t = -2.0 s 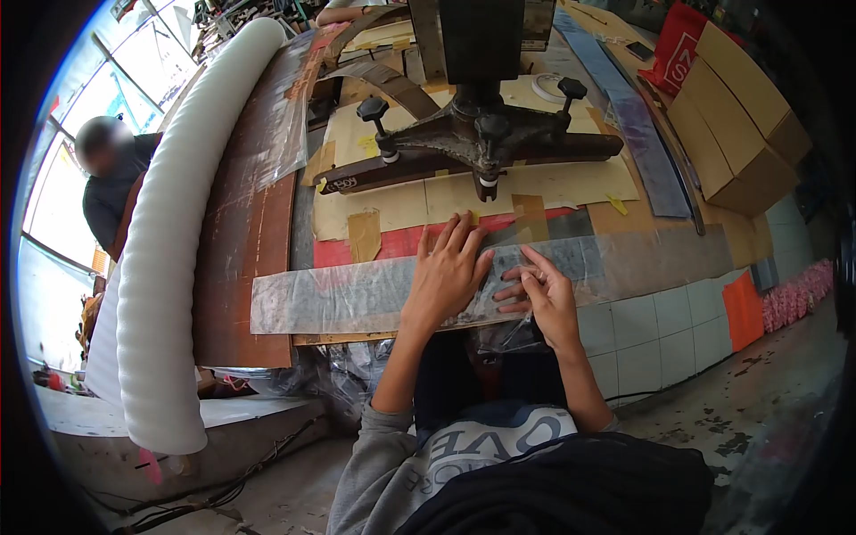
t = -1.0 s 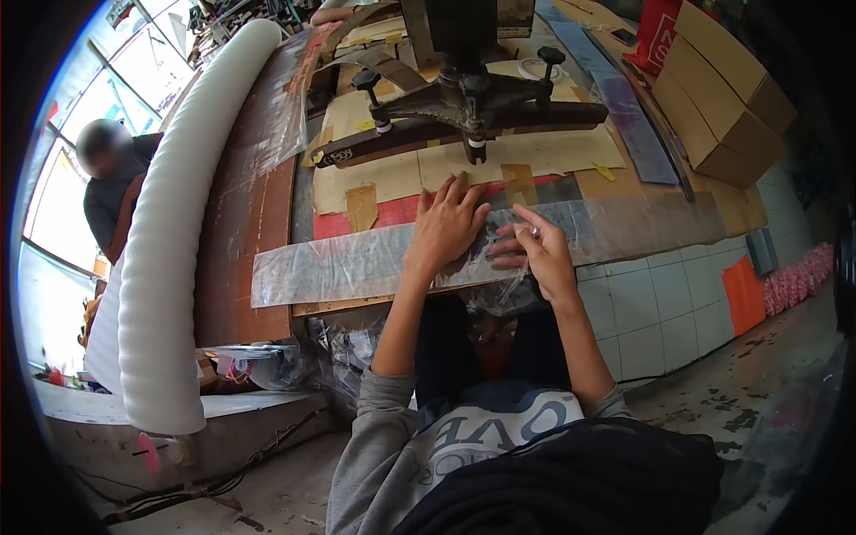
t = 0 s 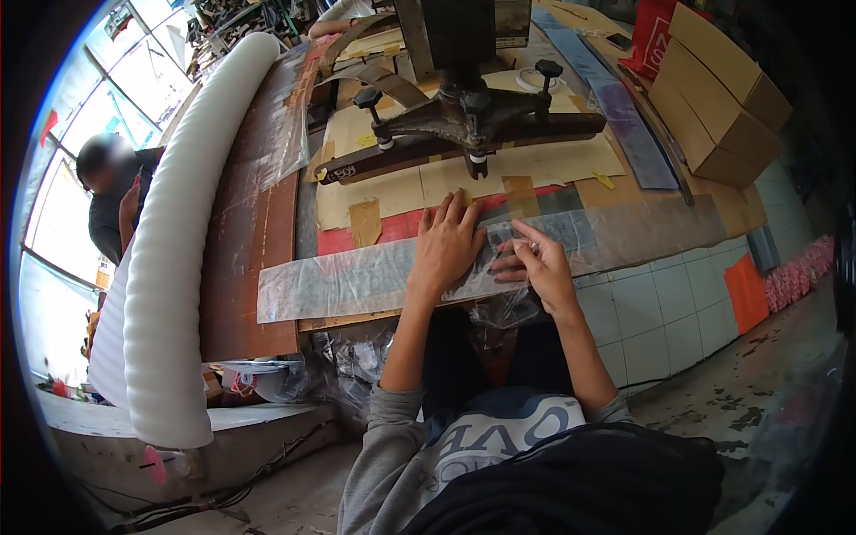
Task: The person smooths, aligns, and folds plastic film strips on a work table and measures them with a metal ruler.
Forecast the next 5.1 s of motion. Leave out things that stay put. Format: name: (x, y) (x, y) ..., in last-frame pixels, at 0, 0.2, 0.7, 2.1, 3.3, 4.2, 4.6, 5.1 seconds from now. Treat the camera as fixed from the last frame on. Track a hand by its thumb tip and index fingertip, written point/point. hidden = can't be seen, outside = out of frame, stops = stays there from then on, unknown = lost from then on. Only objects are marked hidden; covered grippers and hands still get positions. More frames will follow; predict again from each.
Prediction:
left hand: (481, 229)/(477, 200) (479, 229)/(477, 199) (475, 229)/(475, 198) (473, 227)/(473, 195) (487, 285)/(476, 241) (418, 404)/(410, 403) (370, 370)/(363, 367) (404, 395)/(396, 394)

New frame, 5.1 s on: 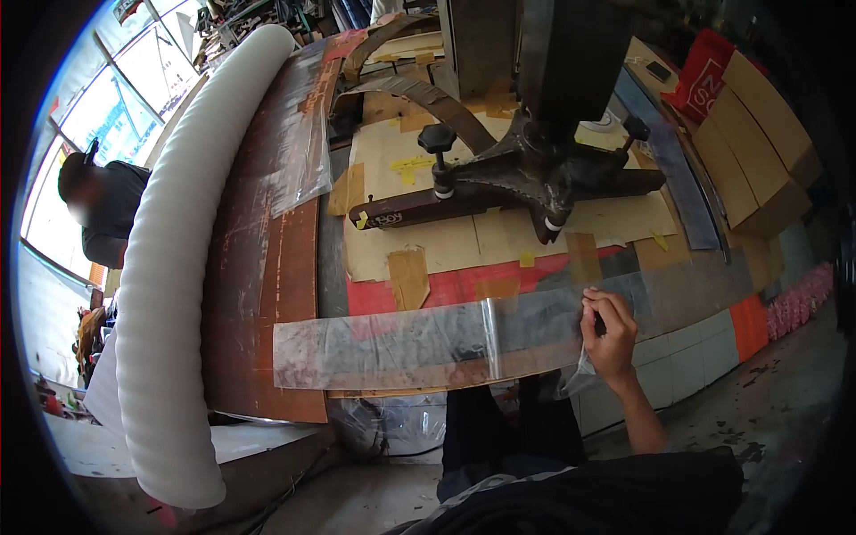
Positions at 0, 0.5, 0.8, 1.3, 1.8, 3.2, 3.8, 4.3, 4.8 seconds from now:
clear plastic film piece: (551, 345) (553, 342) (552, 342) (560, 348) (569, 351) (565, 349) stops
left hand: (422, 434)/(413, 431) (378, 409)/(351, 396) (391, 403)/(366, 376) (434, 378)/(410, 364) (547, 346)/(542, 305) (544, 349)/(541, 306) (542, 346)/(542, 306) (540, 341)/(540, 304) unknown

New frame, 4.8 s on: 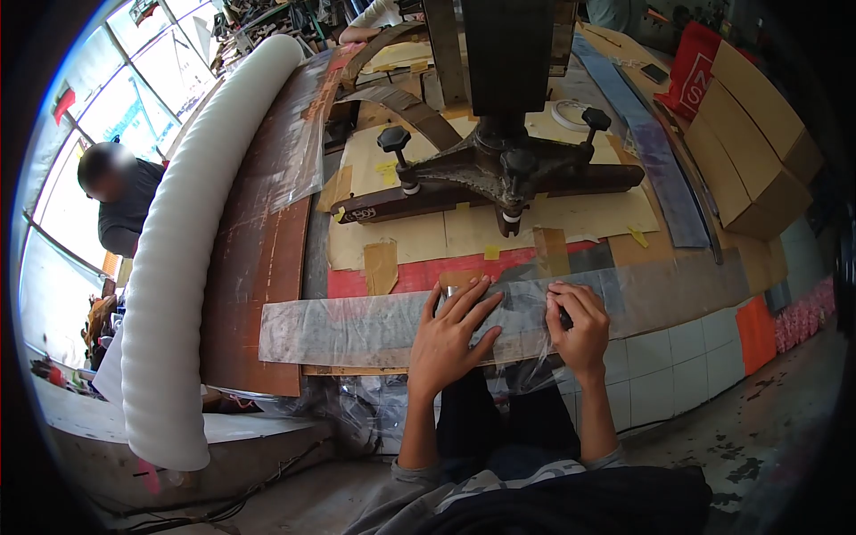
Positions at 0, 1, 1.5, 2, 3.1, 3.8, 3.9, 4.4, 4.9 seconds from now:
clear plastic film piece: (522, 334) (524, 338) (534, 336) (532, 308) (525, 325) (524, 313) (524, 314) (524, 313) (517, 322)
right hand: (552, 302)/(554, 297) (559, 295)/(560, 296) (573, 288)/(567, 279) (583, 278)/(578, 270) (550, 292)/(546, 272) (524, 238)/(519, 220) (524, 235)/(520, 220) (528, 231)/(523, 220) (532, 292)/(535, 268)

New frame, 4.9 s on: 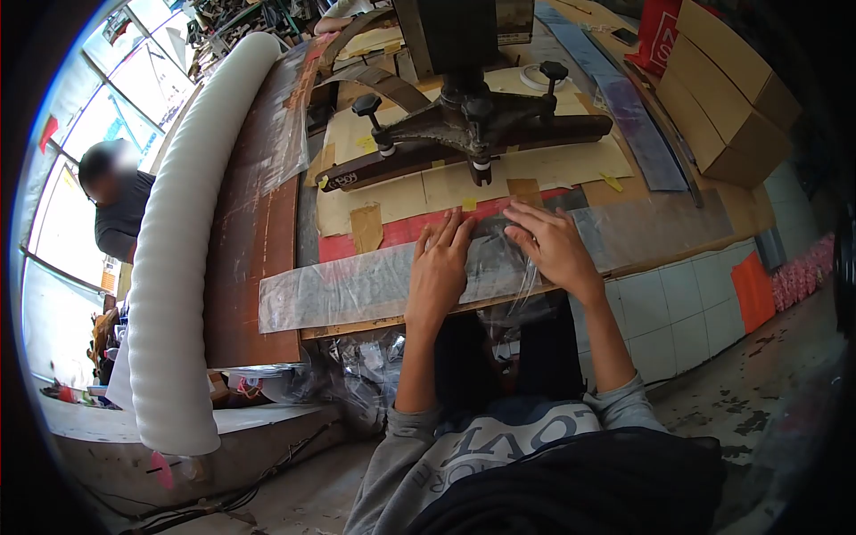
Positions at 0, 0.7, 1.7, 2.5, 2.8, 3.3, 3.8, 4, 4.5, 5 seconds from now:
right hand: (507, 233)/(509, 213) (502, 251)/(509, 218) unknown

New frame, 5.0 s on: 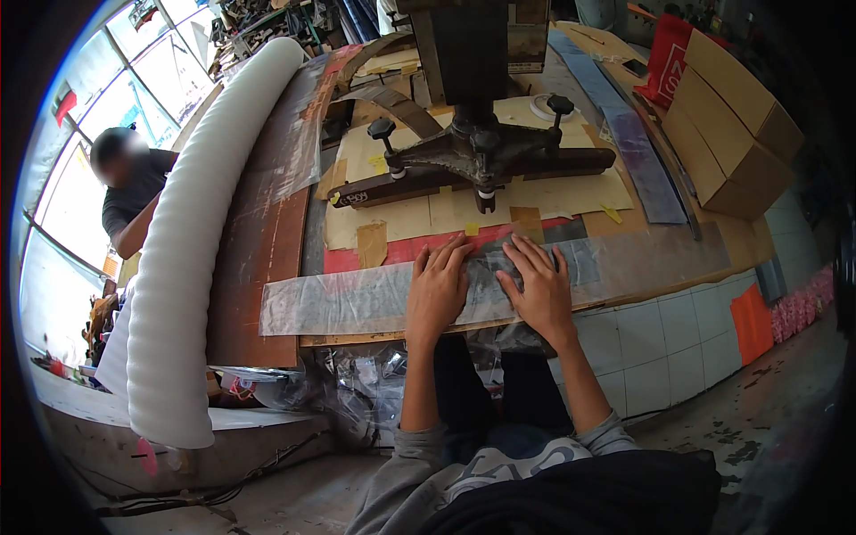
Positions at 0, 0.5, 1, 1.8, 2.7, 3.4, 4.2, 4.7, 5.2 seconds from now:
clear plastic film piece: (488, 293) (488, 293) (489, 293) (502, 290) (506, 284) (505, 288) (520, 235) (515, 253) (515, 248)
left hand: (462, 266)/(469, 245) (462, 267)/(469, 245) (462, 271)/(468, 245) (470, 268)/(478, 242) (452, 264)/(467, 233) (473, 368)/(496, 345) (461, 288)/(469, 248) (482, 232)/(503, 209) (479, 224)/(504, 207)

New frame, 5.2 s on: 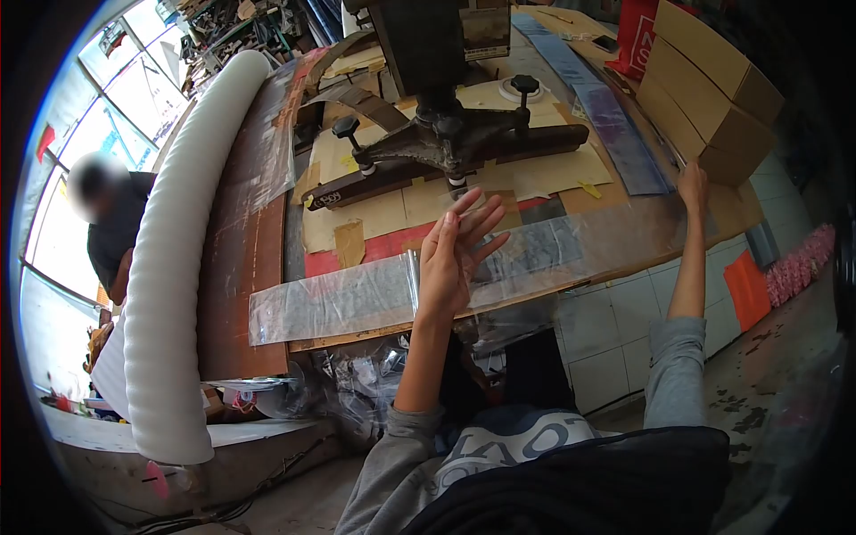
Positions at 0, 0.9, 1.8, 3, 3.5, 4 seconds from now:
clear plastic film piece: (488, 233) (495, 247) (499, 199) (487, 198) (482, 197) (475, 199)
long metal ruler: (659, 134) (670, 193) (500, 274) (491, 276) (486, 278) (482, 280)
left hand: (448, 212)/(474, 192) (466, 232)/(485, 211) (450, 229)/(445, 178) (438, 220)/(449, 183) (433, 222)/(447, 186) (425, 227)/(439, 191)
right hand: (685, 169)/(688, 167) (651, 277)/(638, 290) (549, 378)/(553, 379) (544, 370)/(549, 368) stops

